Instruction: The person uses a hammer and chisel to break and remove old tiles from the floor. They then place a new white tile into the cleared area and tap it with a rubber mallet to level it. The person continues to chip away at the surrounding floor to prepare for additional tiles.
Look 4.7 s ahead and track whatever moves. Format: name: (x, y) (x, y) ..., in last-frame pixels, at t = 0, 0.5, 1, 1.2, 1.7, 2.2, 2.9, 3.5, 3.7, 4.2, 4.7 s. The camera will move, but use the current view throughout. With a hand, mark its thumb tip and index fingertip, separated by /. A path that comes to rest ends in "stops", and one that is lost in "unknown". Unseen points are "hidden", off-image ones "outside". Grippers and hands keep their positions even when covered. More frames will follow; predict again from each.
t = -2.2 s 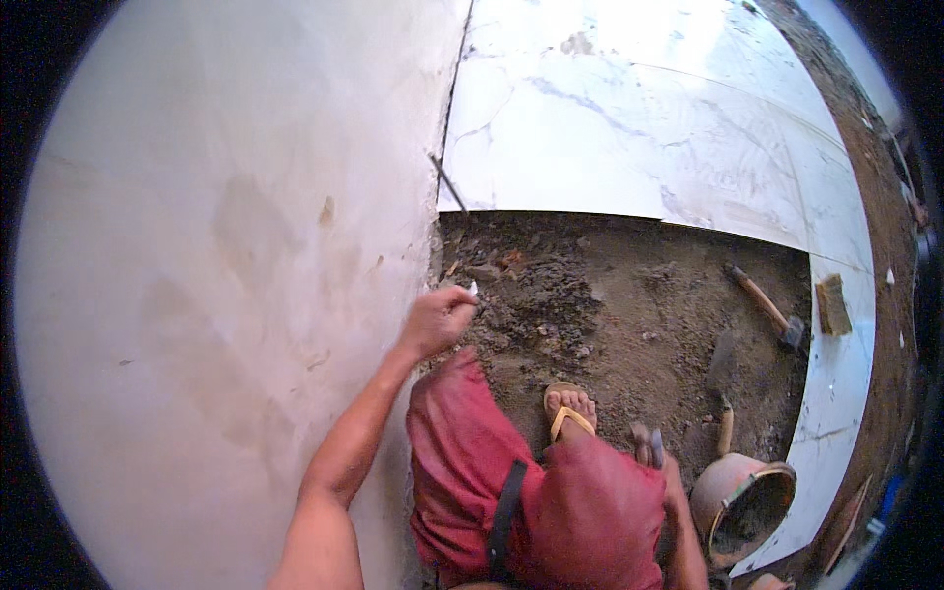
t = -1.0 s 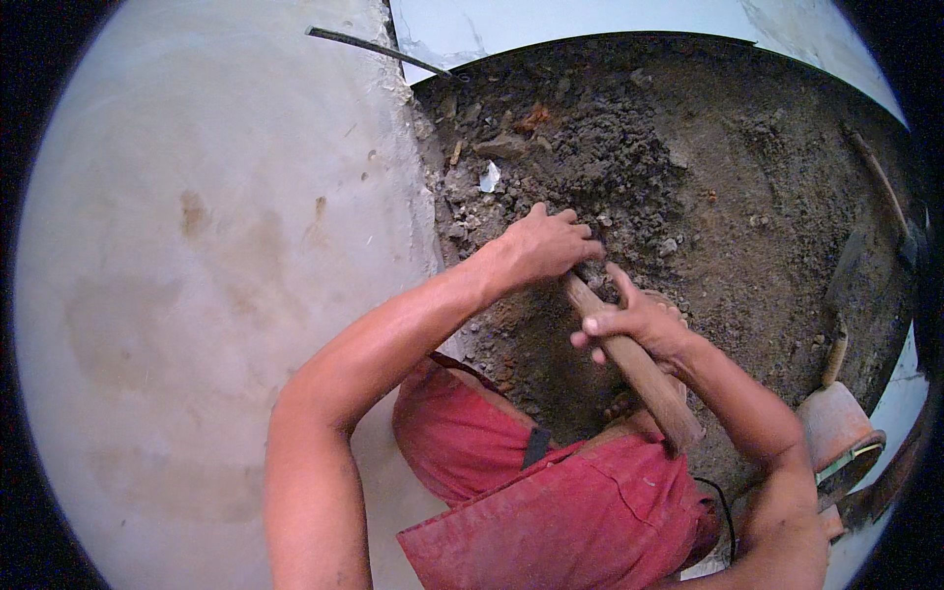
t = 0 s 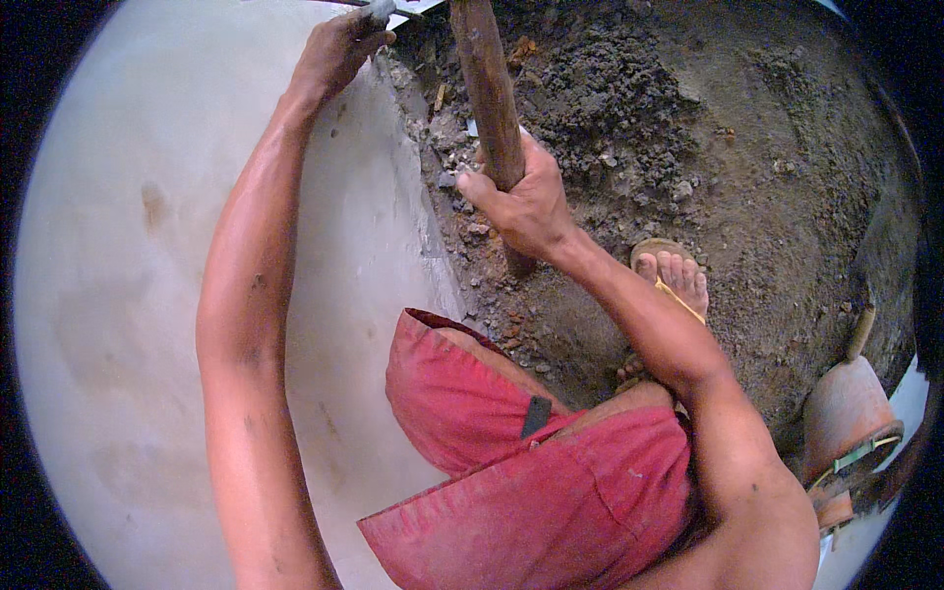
steel hammer with wooden handle: (491, 103) (535, 87) (472, 64) (427, 100) (391, 126) (361, 147) (418, 104) (387, 115) (240, 246) (406, 107) (419, 99)
metal chisel: (376, 13) (401, 25) (362, 47) (349, 61) (356, 53) (352, 55) (357, 51) (360, 53) (344, 54) (357, 49) hidden
left hand: (387, 39)/(377, 26) (404, 41)/(396, 19) (383, 50)/(361, 45) (370, 54)/(352, 53) (380, 48)/(361, 55) (381, 50)/(360, 54) (381, 53)/(359, 55) (387, 49)/(362, 54) (371, 52)/(348, 58) (383, 49)/(356, 55) (369, 56)/(343, 58)
right hand: (464, 179)/(484, 157) (460, 126)/(477, 126) (445, 137)/(465, 119) (452, 175)/(457, 153) (443, 194)/(446, 157) (425, 216)/(421, 182) (439, 174)/(448, 144) (444, 193)/(445, 164) (381, 201)/(380, 158) (446, 162)/(443, 134) (461, 169)/(459, 153)

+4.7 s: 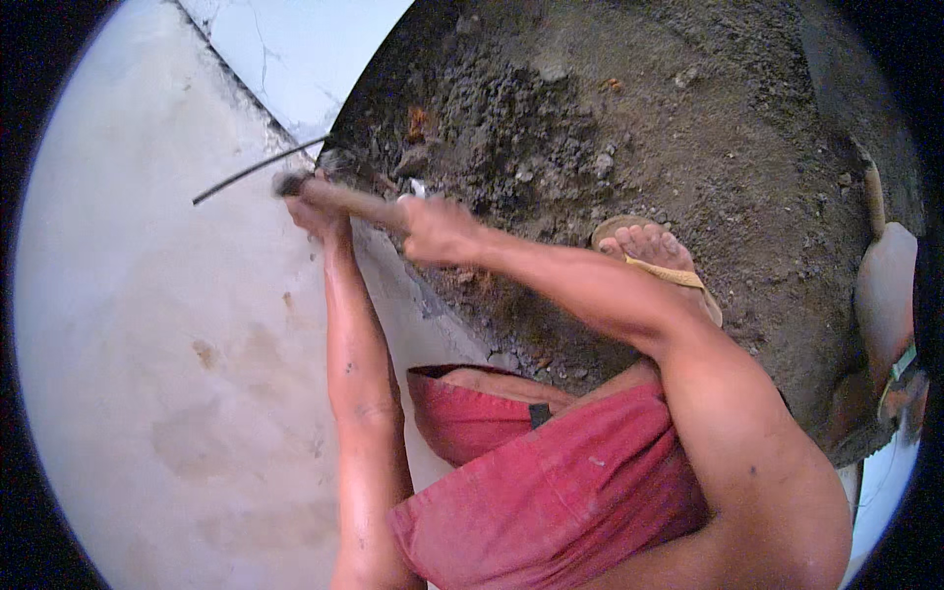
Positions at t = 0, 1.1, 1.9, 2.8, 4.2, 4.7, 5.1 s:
steel hammer with wooden handle: (357, 204) (333, 304) (348, 219) (357, 196) (445, 202) (404, 218) (390, 228)
metal chisel: hidden (312, 197) (313, 188) hidden (347, 158) (339, 189) (331, 185)
left hand: (319, 173)/(300, 184) (321, 178)/(310, 188) (325, 171)/(311, 186) (322, 162)/(316, 171) (341, 157)/(334, 151) (339, 175)/(326, 169) (334, 179)/(325, 173)
right hand: (413, 242)/(409, 229) (403, 318)/(401, 287) (384, 249)/(407, 226) (388, 231)/(414, 213) (432, 257)/(443, 254) (416, 265)/(432, 258) (413, 272)/(417, 251)

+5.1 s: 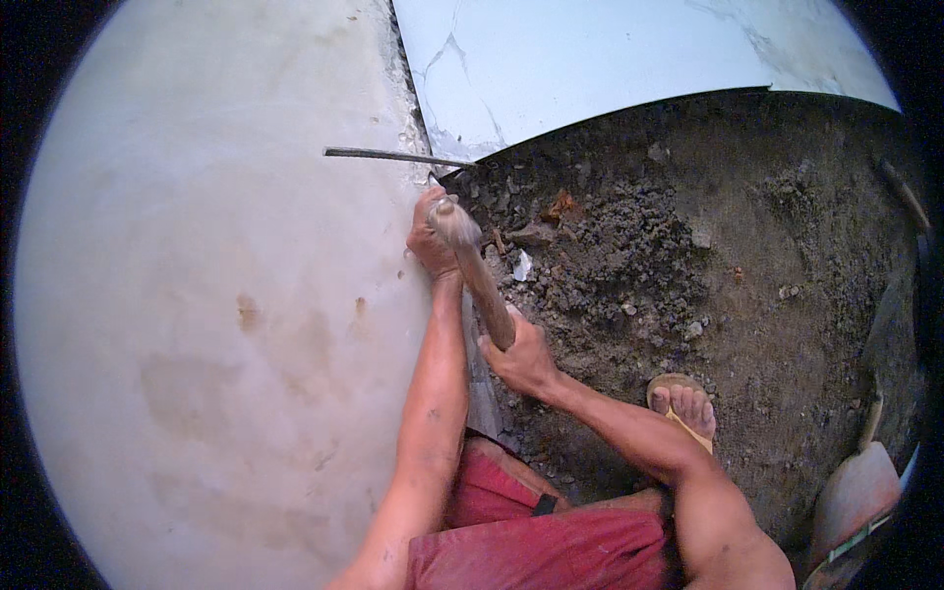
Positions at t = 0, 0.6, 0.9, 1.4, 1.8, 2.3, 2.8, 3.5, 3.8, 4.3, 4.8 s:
steel hammer with wooden handle: (481, 285) (463, 276) (443, 298) (445, 262) (418, 269) (430, 281) (443, 261) (502, 266) (643, 335) (763, 377) (739, 344)
metal chisel: (446, 212) (439, 199) (433, 197) (416, 189) (422, 186) (421, 185) (415, 192) (462, 243) (485, 268) (426, 281) (435, 195)
left hand: (446, 206)/(440, 195) (450, 191)/(437, 187) (444, 195)/(433, 191) (419, 190)/(407, 197) (436, 179)/(421, 184) (432, 184)/(416, 186) (430, 176)/(415, 184) (451, 220)/(449, 214) (510, 268)/(492, 252) (457, 274)/(441, 265) (451, 182)/(442, 181)
right hand: (484, 338)/(493, 318) (484, 333)/(490, 316) (481, 333)/(487, 317) (481, 320)/(486, 302) (478, 326)/(487, 305) (481, 321)/(486, 298) (483, 318)/(490, 299) (531, 323)/(542, 299) (676, 357)/(691, 329) (766, 385)/(779, 380) (687, 253)/(705, 260)

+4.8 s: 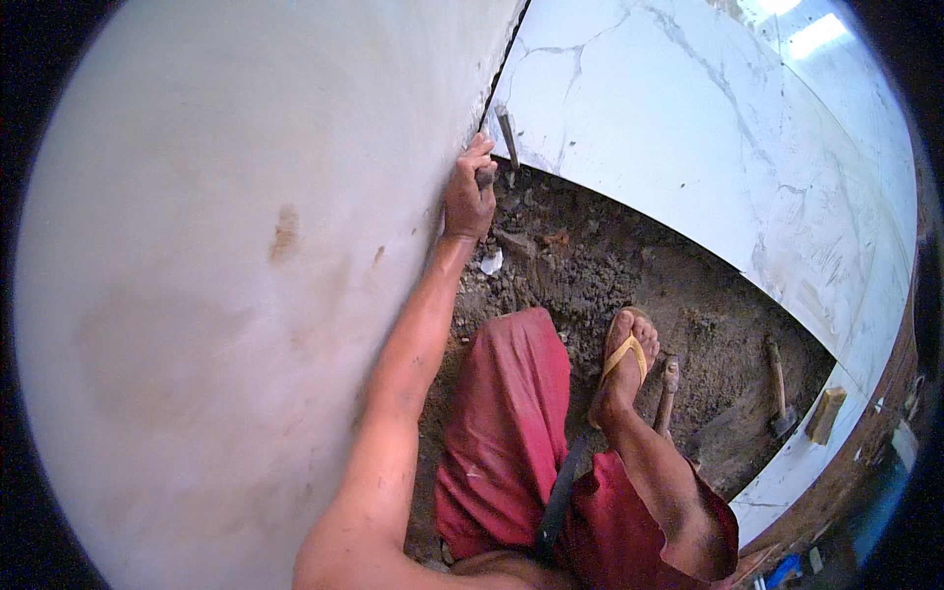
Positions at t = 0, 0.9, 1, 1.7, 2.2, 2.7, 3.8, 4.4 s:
metal chisel: (484, 176) (542, 254) (549, 276) (563, 305) stops
black rubber mallet: (779, 389) (779, 389) (779, 389) (777, 379) (813, 377) (786, 336) (795, 278) (790, 323)
left hand: (490, 165)/(487, 162) (541, 263)/(541, 245) (545, 286)/(547, 266) (735, 221)/(747, 209) (769, 373)/(764, 347) (718, 343)/(720, 318) (522, 160)/(534, 133) (557, 177)/(570, 140)
right hand: (624, 319)/(631, 328) (627, 434)/(650, 422) (640, 427)/(659, 420) (783, 373)/(779, 374) (770, 366)/(779, 373) (802, 321)/(821, 311) (823, 280)/(837, 279) (817, 316)/(835, 302)

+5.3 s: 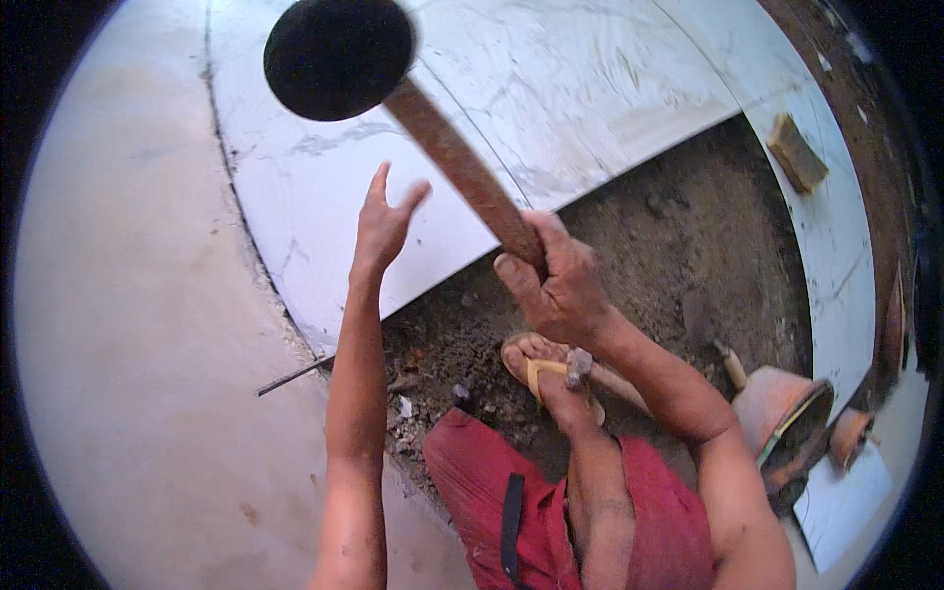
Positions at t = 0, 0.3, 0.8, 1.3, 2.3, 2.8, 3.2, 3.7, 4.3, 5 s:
black rubber mallet: (428, 133) (442, 107) (404, 93) (472, 193) (323, 51) (348, 107) (308, 107) (270, 117) (368, 54) (433, 115)
left hand: (427, 187)/(390, 166) (423, 223)/(375, 179) (431, 222)/(378, 179) (426, 223)/(373, 183) (391, 214)/(336, 185) (391, 211)/(346, 170) (344, 248)/(302, 222) (348, 255)/(303, 226) (402, 322)/(362, 265) (398, 317)/(367, 251)
right hand: (498, 257)/(514, 216) (467, 168)/(482, 160) (425, 137)/(434, 157) (489, 244)/(501, 231) (343, 111)/(358, 119) (378, 147)/(394, 135) (339, 155)/(354, 145) (314, 169)/(329, 159) (386, 111)/(402, 98) (450, 174)/(466, 164)

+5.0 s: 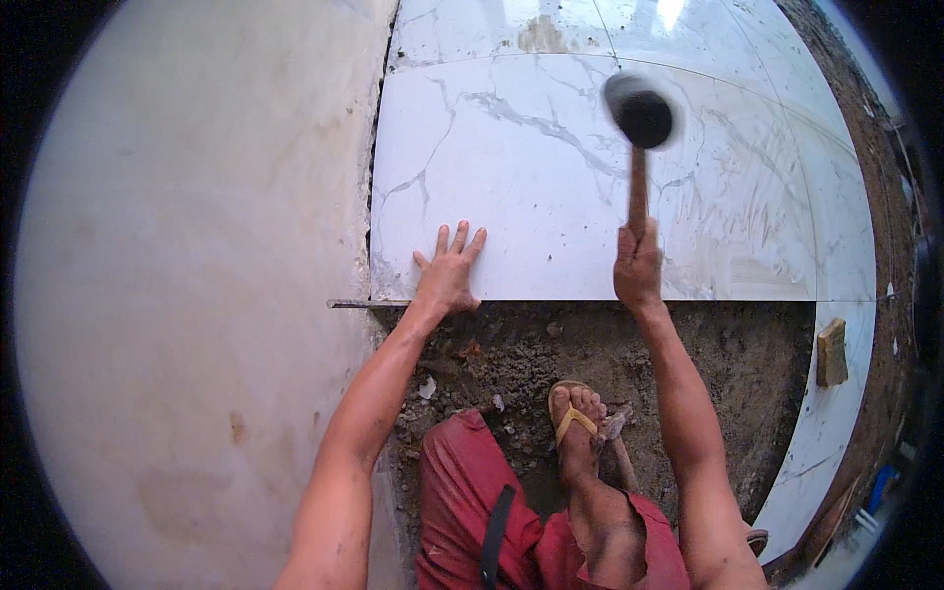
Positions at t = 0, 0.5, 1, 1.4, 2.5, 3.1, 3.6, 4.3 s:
black rubber mallet: (639, 170) (520, 88) (498, 56) (573, 70) (680, 148) (587, 228) (583, 270) (559, 39)
left hand: (474, 306)/(486, 231) (481, 212)/(445, 162) (486, 208)/(454, 155) (467, 211)/(444, 154) (464, 207)/(437, 156) (450, 230)/(440, 166) (449, 233)/(440, 166) (471, 188)/(447, 134)
right hand: (624, 226)/(633, 224) (530, 143)/(543, 144) (495, 115)/(514, 111) (549, 133)/(572, 116) (651, 138)/(648, 137) (598, 277)/(609, 273) (586, 323)/(601, 309) (544, 91)/(556, 92)

